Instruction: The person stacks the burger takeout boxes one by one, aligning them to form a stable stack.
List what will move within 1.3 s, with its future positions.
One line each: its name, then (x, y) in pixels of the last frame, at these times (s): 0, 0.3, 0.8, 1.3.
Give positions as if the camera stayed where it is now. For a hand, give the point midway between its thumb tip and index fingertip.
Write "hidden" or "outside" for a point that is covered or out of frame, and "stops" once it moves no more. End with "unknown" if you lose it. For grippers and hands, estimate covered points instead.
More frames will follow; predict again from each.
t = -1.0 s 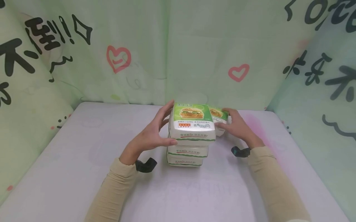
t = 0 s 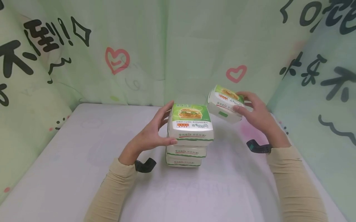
green and white burger box: (226, 104) (228, 98) (224, 93) (208, 98)
right hand: (238, 100) (241, 94) (238, 88) (224, 92)

